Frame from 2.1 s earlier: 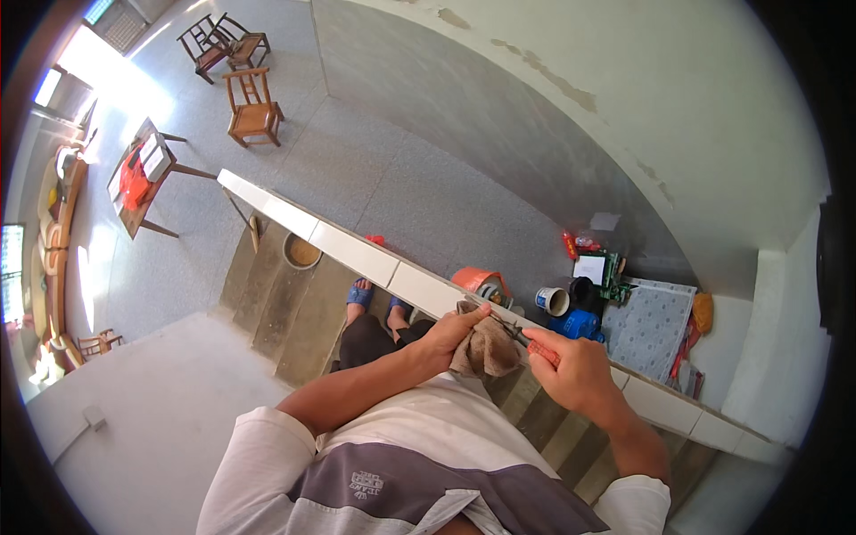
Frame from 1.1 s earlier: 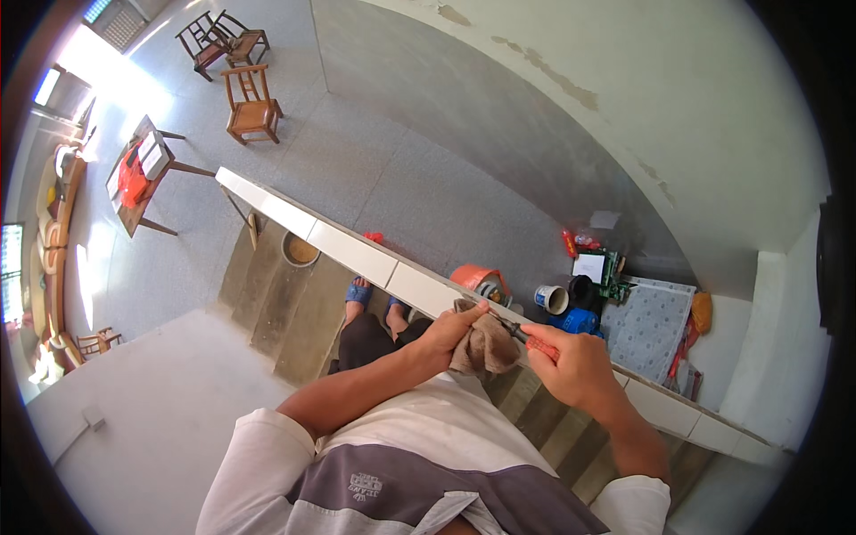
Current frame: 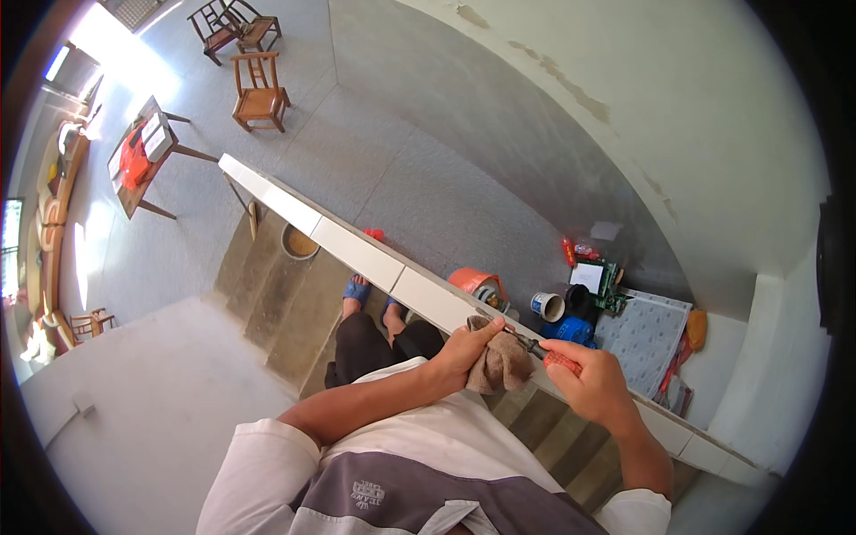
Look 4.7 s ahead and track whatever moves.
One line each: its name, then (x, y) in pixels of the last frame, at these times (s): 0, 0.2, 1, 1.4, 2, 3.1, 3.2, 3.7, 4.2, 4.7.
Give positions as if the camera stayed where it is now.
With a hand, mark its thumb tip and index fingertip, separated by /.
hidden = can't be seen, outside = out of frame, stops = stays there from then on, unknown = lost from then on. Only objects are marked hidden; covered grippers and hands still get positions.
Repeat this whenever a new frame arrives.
brown cleaning rag: (500, 361) (499, 366) (495, 355) (497, 358) (494, 360) (499, 363) (498, 364) (489, 351) (489, 350) (485, 342)
red-handled screwdriver: (540, 352) (540, 353) (532, 342) (536, 345) (534, 347) (540, 352) (540, 353) (523, 339) (524, 342) (521, 330)
left hand: (501, 320)/(509, 328) (497, 321)/(507, 330) (493, 312)/(502, 322) (495, 312)/(503, 323) (496, 317)/(503, 326) (500, 319)/(507, 328) (499, 319)/(506, 328) (484, 307)/(495, 316) (484, 303)/(492, 313) (482, 300)/(490, 310)
right hand: (555, 366)/(548, 347) (557, 366)/(549, 347) (550, 356)/(543, 339) (554, 358)/(546, 341) (552, 363)/(545, 343) (556, 369)/(547, 348) (554, 368)/(545, 347) (539, 355)/(532, 334) (535, 354)/(527, 332) (537, 344)/(532, 327)

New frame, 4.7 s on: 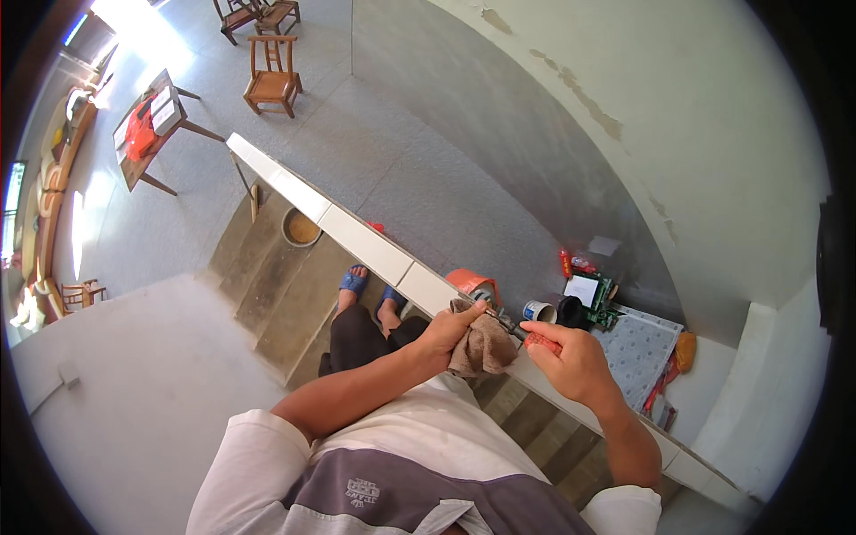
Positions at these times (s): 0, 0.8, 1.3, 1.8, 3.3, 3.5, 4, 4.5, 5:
brown cleaning rag: (483, 344) (484, 347) (476, 336) (478, 337) (459, 322) (463, 326) (460, 320) (467, 327) (463, 318)
red-handled screwdriver: (522, 334) (523, 338) (512, 326) (513, 328) (489, 316) (493, 323) (488, 316) (498, 322) (492, 315)
left hand: (484, 302)/(490, 313) (481, 301)/(488, 310) (474, 295)/(482, 303) (478, 295)/(485, 305) (459, 282)/(468, 290) stops
right hand: (537, 349)/(533, 332) (535, 348)/(529, 330) (524, 340)/(518, 321) (525, 344)/(520, 323) (501, 332)/(496, 309) stops

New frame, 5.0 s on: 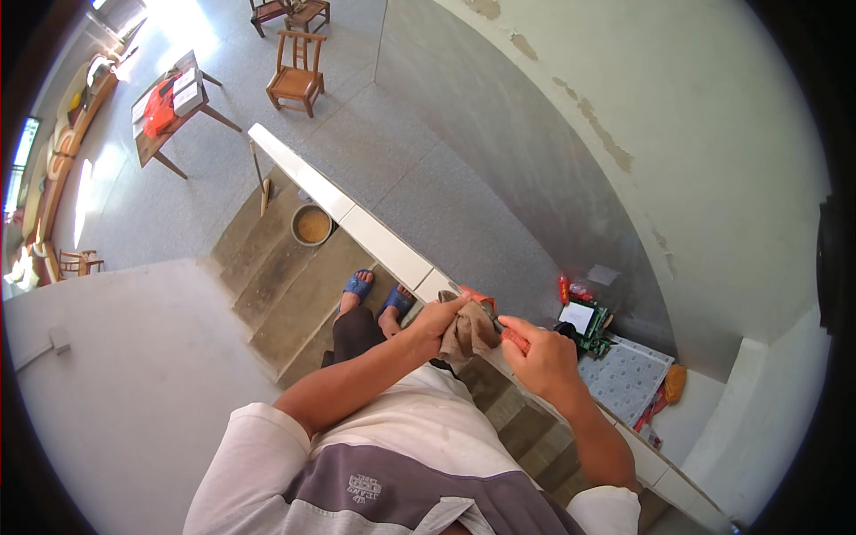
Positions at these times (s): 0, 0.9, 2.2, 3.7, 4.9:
brown cleaning rag: (468, 330) (443, 353) (451, 280) (458, 400) (503, 411)
red-handled screwdriver: (500, 328) (470, 353) (603, 374) (544, 399) (542, 420)
left hand: (467, 292)/(475, 305) (440, 314)/(444, 320) (456, 322)/(463, 301) (466, 395)/(489, 369) (521, 376)/(530, 386)
right hand: (511, 343)/(507, 322) (479, 366)/(476, 344) (592, 393)/(610, 377) (548, 422)/(554, 398) (547, 442)/(551, 420)

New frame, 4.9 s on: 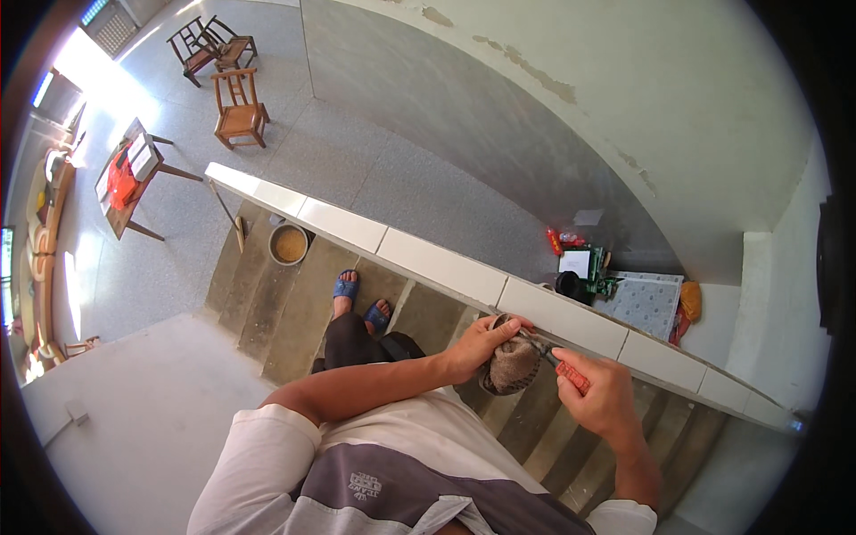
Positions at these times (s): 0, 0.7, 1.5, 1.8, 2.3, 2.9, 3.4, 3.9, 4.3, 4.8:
brown cleaning rag: (511, 362) (506, 363) (498, 353) (500, 355) (501, 358) (500, 353) stops
red-handled screwdriver: (551, 357) (548, 358) (538, 348) (540, 350) (542, 353) (539, 351) stops
left hand: (517, 321)/(532, 329) (515, 322)/(529, 335) (503, 315)/(518, 328) (504, 315)/(518, 328) (505, 318)/(520, 330) (504, 316)/(520, 328) (506, 317)/(519, 329) (503, 315)/(517, 327) stops
right hand: (564, 379)/(560, 354) (561, 379)/(557, 355) (553, 369)/(548, 344) (553, 369)/(548, 344) (555, 370)/(550, 347) (552, 370)/(547, 346) (553, 372)/(548, 347) (552, 369)/(547, 345) stops

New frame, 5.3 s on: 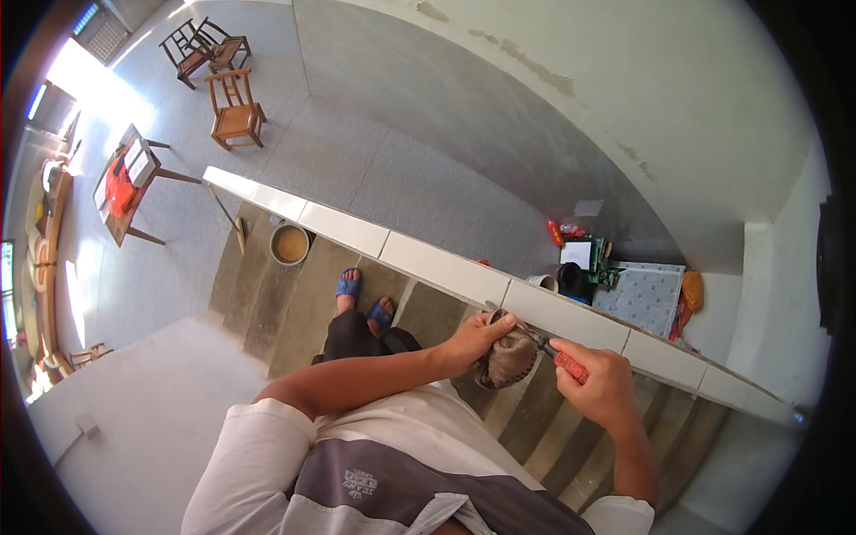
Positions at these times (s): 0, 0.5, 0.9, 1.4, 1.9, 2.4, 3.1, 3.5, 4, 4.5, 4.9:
brown cleaning rag: (510, 357) (506, 357) (504, 353) (508, 357) (494, 348) (484, 341) (516, 355) (486, 365) (465, 347) (453, 342) (426, 331)
red-handled screwdriver: (551, 350) (546, 353) (543, 349) (548, 353) (532, 342) (523, 336) (545, 338) (513, 337) (490, 331) (477, 322) (450, 310)
left hand: (509, 315)/(521, 328) (509, 318)/(525, 329) (508, 316)/(523, 326) (508, 318)/(522, 329) (493, 309)/(507, 320) (489, 305)/(502, 317) (517, 299)/(527, 321) (507, 316)/(501, 338) (481, 310)/(477, 326) (468, 300)/(468, 317) (444, 291)/(444, 307)
right hand: (560, 368)/(557, 343) (559, 371)/(554, 347) (557, 368)/(553, 344) (559, 370)/(555, 346) (544, 359)/(539, 335) (539, 355)/(533, 332) (552, 357)/(553, 329) (505, 360)/(516, 331) (478, 356)/(492, 324) (467, 348)/(481, 312) (441, 335)/(452, 300)

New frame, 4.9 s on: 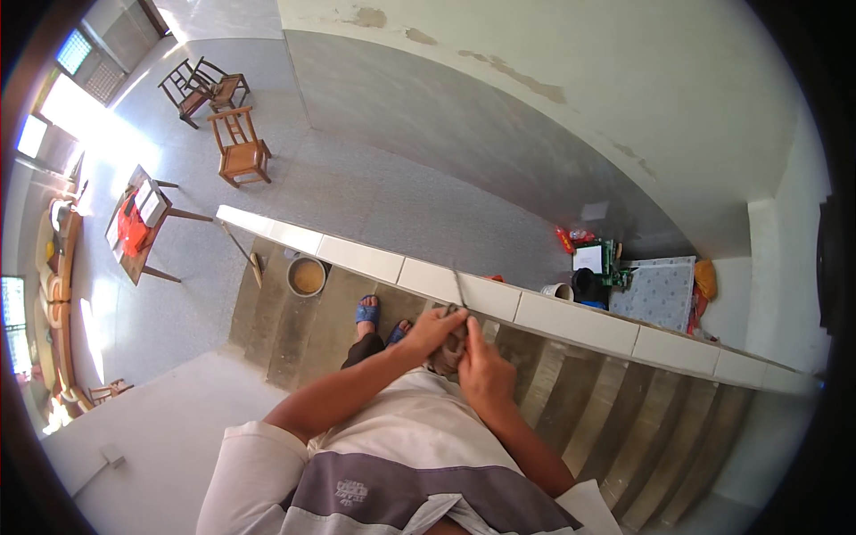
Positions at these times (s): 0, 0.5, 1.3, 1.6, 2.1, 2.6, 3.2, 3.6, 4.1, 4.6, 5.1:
brown cleaning rag: (448, 349) (454, 347) (443, 353) (475, 366) (451, 355) (452, 272) (438, 281) (528, 313) (400, 272) (343, 346) (495, 371)
red-handled screwdriver: (469, 328) (473, 323) (466, 336) (499, 348) (472, 336) (583, 381) (602, 360) (604, 362) (604, 357) (526, 353) (501, 369)
left hand: (462, 310)/(464, 325) (466, 309)/(465, 324) (469, 327)/(464, 341) (494, 336)/(488, 350) (474, 326)/(468, 342) (459, 282)/(455, 269) (429, 311)/(434, 290) (506, 353)/(521, 338) (393, 299)/(392, 284) (352, 344)/(347, 336) (512, 346)/(506, 351)
right hand: (462, 352)/(470, 318) (462, 349)/(474, 316) (469, 369)/(483, 339) (489, 377)/(504, 349) (469, 365)/(479, 337) (563, 398)/(589, 380) (586, 382)/(607, 359) (587, 382)/(608, 359) (589, 376)/(607, 351) (517, 378)/(536, 351) (491, 402)/(508, 374)

